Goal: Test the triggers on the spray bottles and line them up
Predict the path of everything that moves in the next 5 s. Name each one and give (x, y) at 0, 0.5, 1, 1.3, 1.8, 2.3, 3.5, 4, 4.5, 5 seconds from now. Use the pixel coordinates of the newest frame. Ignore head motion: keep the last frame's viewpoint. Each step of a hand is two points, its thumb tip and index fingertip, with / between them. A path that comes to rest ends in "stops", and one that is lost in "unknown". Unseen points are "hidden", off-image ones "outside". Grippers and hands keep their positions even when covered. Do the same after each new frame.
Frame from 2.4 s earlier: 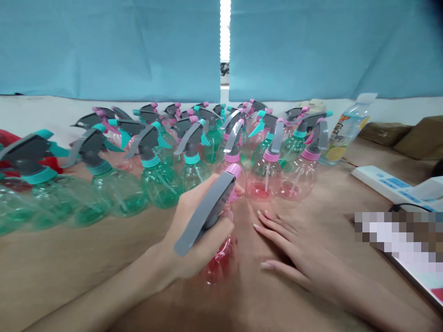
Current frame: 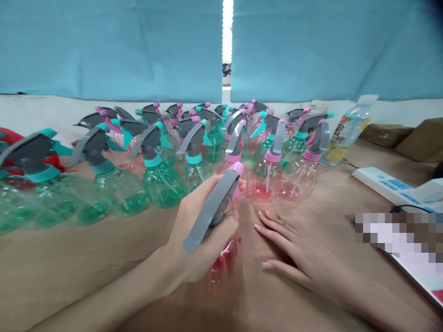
pink spray bottle with grey trigger head: (222, 233) (222, 235) (225, 234) (224, 236) (227, 236) (227, 235) hidden hidden hidden (280, 307)
left hand: (232, 214)/(239, 205) (231, 211)/(239, 207) (232, 216)/(237, 206) (232, 217)/(235, 203) (231, 215)/(233, 204) (235, 214)/(234, 204) (229, 219)/(223, 214) (230, 214)/(232, 214) (250, 229)/(256, 221) (271, 235)/(286, 202)

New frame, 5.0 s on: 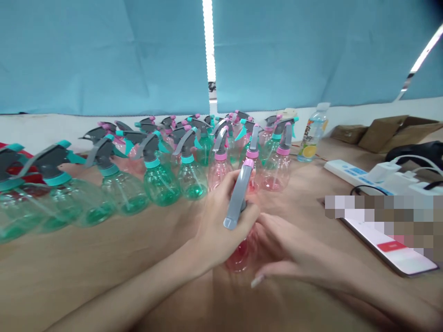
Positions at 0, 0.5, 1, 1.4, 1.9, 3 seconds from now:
pink spray bottle with grey trigger head: (239, 224) (257, 216) (308, 187) (310, 157) (305, 159) (305, 167)
left hand: (247, 206)/(255, 181) (265, 198)/(271, 171) (325, 185)/(299, 145) (279, 216)/(285, 206) (279, 210)/(288, 205) (172, 243)/(176, 208)
right hand: (253, 283)/(234, 212) (246, 266)/(251, 212) (305, 217)/(303, 184) (309, 176)/(313, 154) (300, 177)/(299, 162) (205, 239)/(193, 210)

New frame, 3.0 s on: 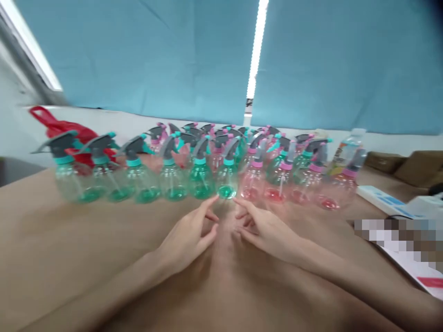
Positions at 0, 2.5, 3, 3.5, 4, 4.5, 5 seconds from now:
green spray bottle with grey trigger head: (72, 173) (117, 222) (219, 226) (245, 212) (244, 206) (247, 200) (248, 195)
left hand: (213, 225)/(218, 198) (142, 235)/(122, 206) (241, 212)/(231, 185) (258, 190)/(261, 181) (258, 189)/(261, 179) (258, 189)/(256, 182) (248, 194)/(258, 186)
right hand: (240, 229)/(231, 202) (115, 270)/(140, 205) (222, 268)/(214, 217) (247, 256)/(238, 200) (261, 244)/(256, 207) (269, 246)/(261, 215) (269, 245)/(260, 218)

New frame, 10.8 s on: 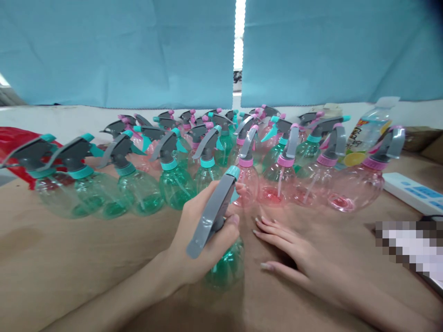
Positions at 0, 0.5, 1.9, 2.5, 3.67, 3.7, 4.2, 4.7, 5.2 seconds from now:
left hand: (234, 217)/(240, 199) (234, 217)/(240, 201) (229, 218)/(238, 205) (233, 215)/(236, 210) (233, 215)/(239, 204) (233, 216)/(240, 201) (230, 214)/(234, 215) (232, 214)/(238, 202) (233, 213)/(240, 196)

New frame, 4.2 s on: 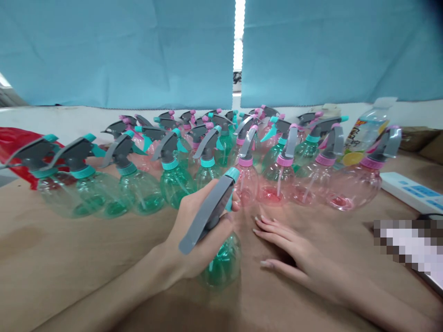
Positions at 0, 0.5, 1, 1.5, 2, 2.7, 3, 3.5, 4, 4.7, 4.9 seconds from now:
green spray bottle with grey trigger head: (219, 234) (220, 233) (220, 233) (220, 233) (219, 234) (220, 235) (221, 238) (216, 245) (107, 280) outside outside
left hand: (230, 213)/(234, 213) (232, 212)/(238, 201) (233, 212)/(239, 195) (233, 212)/(239, 196) (229, 212)/(225, 215) (234, 209)/(230, 213) (241, 214)/(234, 203) (243, 228)/(224, 183) (99, 273)/(102, 256) outside outside

